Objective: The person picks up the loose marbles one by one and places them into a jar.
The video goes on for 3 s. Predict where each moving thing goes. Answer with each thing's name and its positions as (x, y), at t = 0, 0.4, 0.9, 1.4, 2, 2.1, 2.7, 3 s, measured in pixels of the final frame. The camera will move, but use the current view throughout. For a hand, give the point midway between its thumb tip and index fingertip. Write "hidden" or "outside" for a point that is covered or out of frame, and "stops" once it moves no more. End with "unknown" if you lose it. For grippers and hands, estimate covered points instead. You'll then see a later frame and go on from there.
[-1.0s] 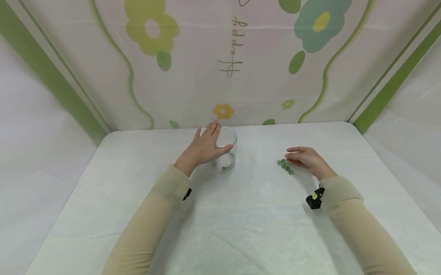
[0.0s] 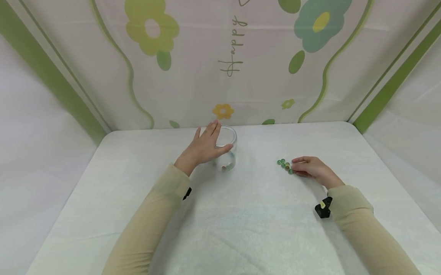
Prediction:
green glass marble: (290, 172) (290, 172) (290, 171) (290, 172) (293, 167) (294, 163) (281, 140) (269, 132)
right hand: (293, 165) (292, 166) (290, 167) (290, 168) (294, 163) (295, 160) (284, 137) (272, 129)

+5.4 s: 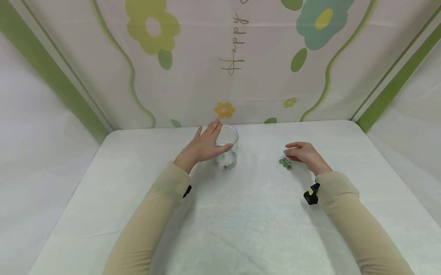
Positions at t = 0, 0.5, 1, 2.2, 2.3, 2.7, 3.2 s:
yellow-green glass marble: (289, 163) (289, 163) (289, 163) (288, 152) (287, 150) (278, 138) (263, 132)
right hand: (286, 149) (291, 156) (290, 158) (290, 148) (289, 146) (281, 134) (266, 127)

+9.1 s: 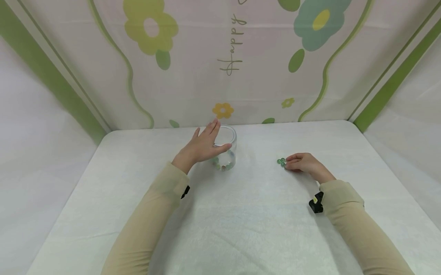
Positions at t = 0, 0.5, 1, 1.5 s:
brown-green glass marble: (287, 167) (288, 160) (286, 144) (276, 132)
right hand: (287, 164) (290, 156) (289, 139) (281, 129)

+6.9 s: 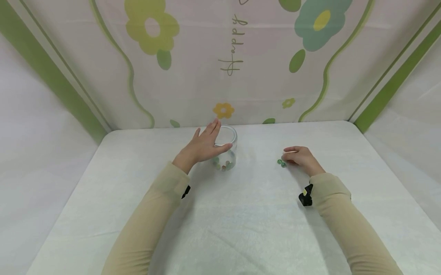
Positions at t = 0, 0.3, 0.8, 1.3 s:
green glass marble: (283, 158) (283, 151) (276, 136) (262, 125)
right hand: (285, 154) (284, 147) (279, 133) (266, 122)

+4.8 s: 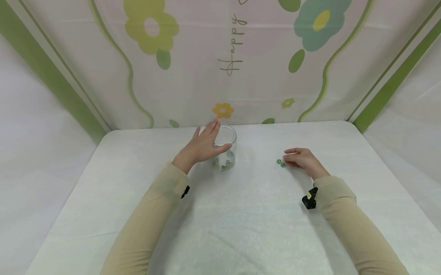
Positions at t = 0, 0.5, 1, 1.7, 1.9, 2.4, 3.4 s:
green glass marble: (283, 165) (283, 165) (282, 165) (284, 162) (283, 156) (272, 141) (239, 131)
right hand: (285, 156) (283, 159) (283, 162) (284, 158) (284, 151) (274, 136) (242, 125)

